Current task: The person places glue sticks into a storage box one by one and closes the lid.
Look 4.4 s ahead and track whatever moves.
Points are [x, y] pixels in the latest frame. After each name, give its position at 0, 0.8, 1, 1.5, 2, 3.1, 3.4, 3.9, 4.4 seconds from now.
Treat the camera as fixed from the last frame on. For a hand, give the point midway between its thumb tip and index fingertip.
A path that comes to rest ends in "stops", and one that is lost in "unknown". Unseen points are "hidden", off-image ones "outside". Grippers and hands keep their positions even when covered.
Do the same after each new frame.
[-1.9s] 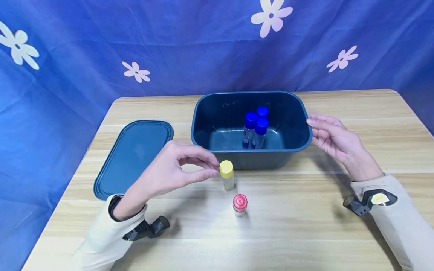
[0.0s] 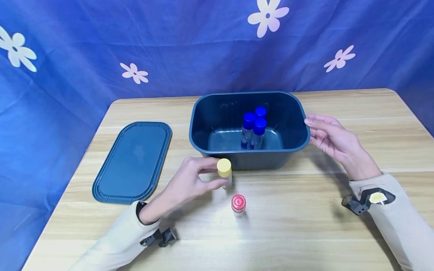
yellow-capped glue stick: [225, 174] [223, 169] [221, 164] [222, 121] [226, 113] [231, 128] [233, 131] stops
left hand: [216, 176] [215, 172] [214, 169] [214, 124] [217, 114] [220, 127] [223, 132] stops

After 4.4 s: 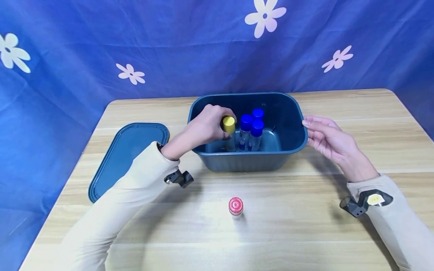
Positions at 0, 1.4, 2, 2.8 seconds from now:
left hand: [222, 131] [203, 127] [206, 145] [217, 189]

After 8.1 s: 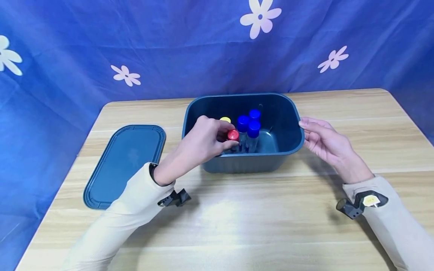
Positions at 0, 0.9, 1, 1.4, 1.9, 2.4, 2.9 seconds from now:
left hand: [226, 141] [172, 123] [160, 124] [103, 136] [60, 156] [60, 184] [67, 195]

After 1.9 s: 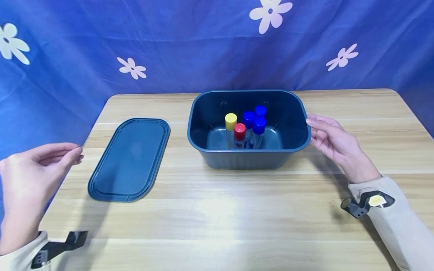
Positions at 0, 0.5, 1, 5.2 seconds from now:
dark teal box lid: [130, 159] [130, 159] [130, 159] [128, 115]
left hand: [66, 148] [66, 176] [71, 187] [71, 149]

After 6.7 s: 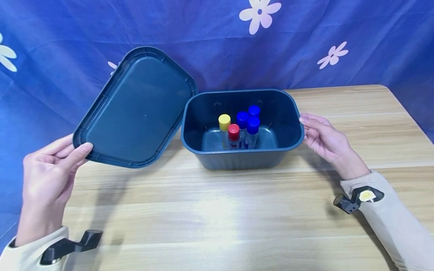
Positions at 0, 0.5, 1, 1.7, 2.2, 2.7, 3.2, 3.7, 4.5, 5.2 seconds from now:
dark teal box lid: [136, 108] [139, 104] [143, 97] [153, 77] [177, 79] [203, 86] [238, 97] [249, 107] [241, 106] [242, 114]
left hand: [75, 138] [78, 131] [81, 125] [86, 111] [107, 107] [131, 111] [173, 120] [189, 130] [164, 105] [173, 114]
right hand: [290, 119] [291, 119] [290, 119] [290, 119] [290, 119] [290, 119] [299, 91] [298, 93] [293, 99] [285, 108]

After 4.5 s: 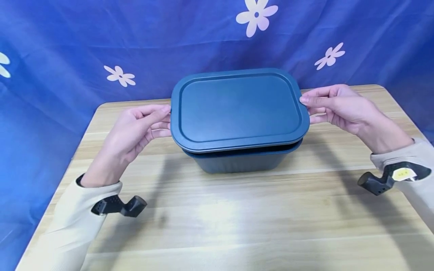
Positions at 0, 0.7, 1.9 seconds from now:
dark teal box lid: [239, 109] [240, 117] [241, 123]
left hand: [161, 110] [171, 118] [175, 119]
right hand: [290, 101] [283, 110] [284, 115]

